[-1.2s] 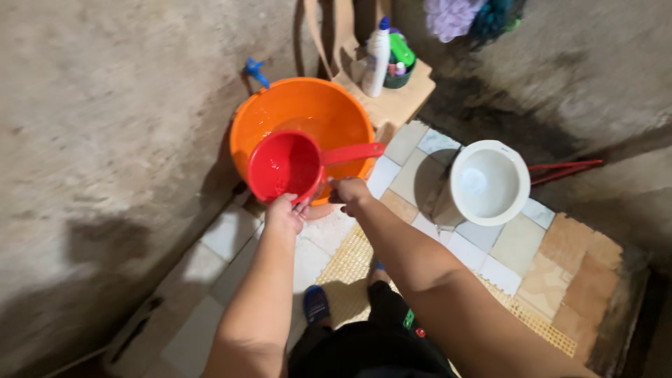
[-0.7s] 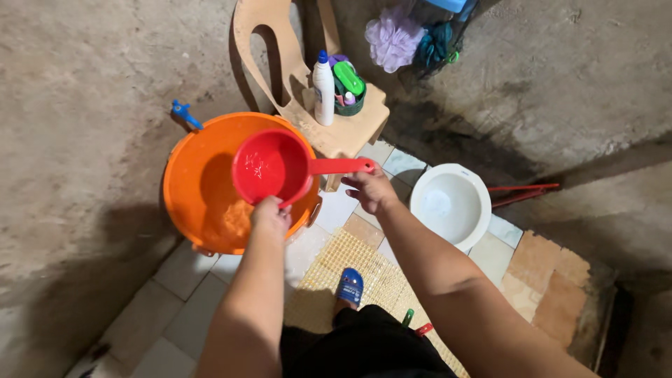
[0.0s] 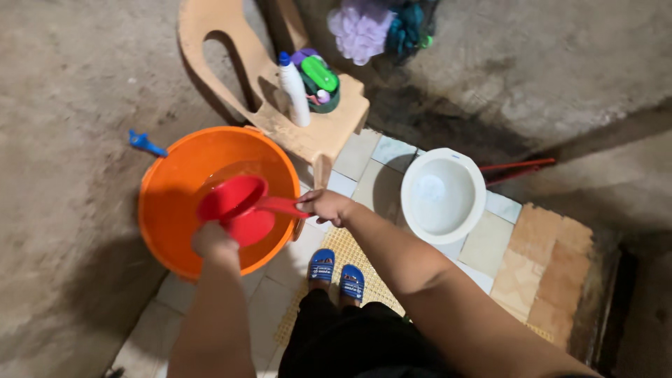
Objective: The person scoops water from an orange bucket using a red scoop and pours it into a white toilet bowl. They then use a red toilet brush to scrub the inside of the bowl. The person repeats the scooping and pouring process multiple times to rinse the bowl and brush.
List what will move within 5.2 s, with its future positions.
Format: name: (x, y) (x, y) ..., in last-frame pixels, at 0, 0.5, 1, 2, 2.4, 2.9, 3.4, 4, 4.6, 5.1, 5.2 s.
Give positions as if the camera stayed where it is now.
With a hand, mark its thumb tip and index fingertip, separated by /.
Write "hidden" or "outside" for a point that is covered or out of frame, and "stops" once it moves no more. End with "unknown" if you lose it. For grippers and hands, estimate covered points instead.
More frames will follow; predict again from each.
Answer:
red plastic water scoop: (242, 209) (264, 208) stops
left hand: (244, 238)/(237, 232) (381, 194)/(352, 183) (422, 209)/(421, 210) (533, 249)/(549, 219) (540, 268)/(543, 263) (554, 232)/(529, 213) (507, 237)/(507, 215) (495, 252)/(481, 233) (472, 228)/(467, 239) (484, 228)/(478, 223) (484, 228)/(478, 222)
right hand: (300, 205)/(298, 203) (339, 193)/(336, 180) (395, 225)/(393, 225) (509, 227)/(543, 200) (546, 222)/(541, 220) (524, 251)/(524, 242) (540, 264)/(550, 250) (520, 276)/(536, 250) (534, 277)/(524, 281) (526, 274)/(522, 264) (526, 280)/(521, 271)

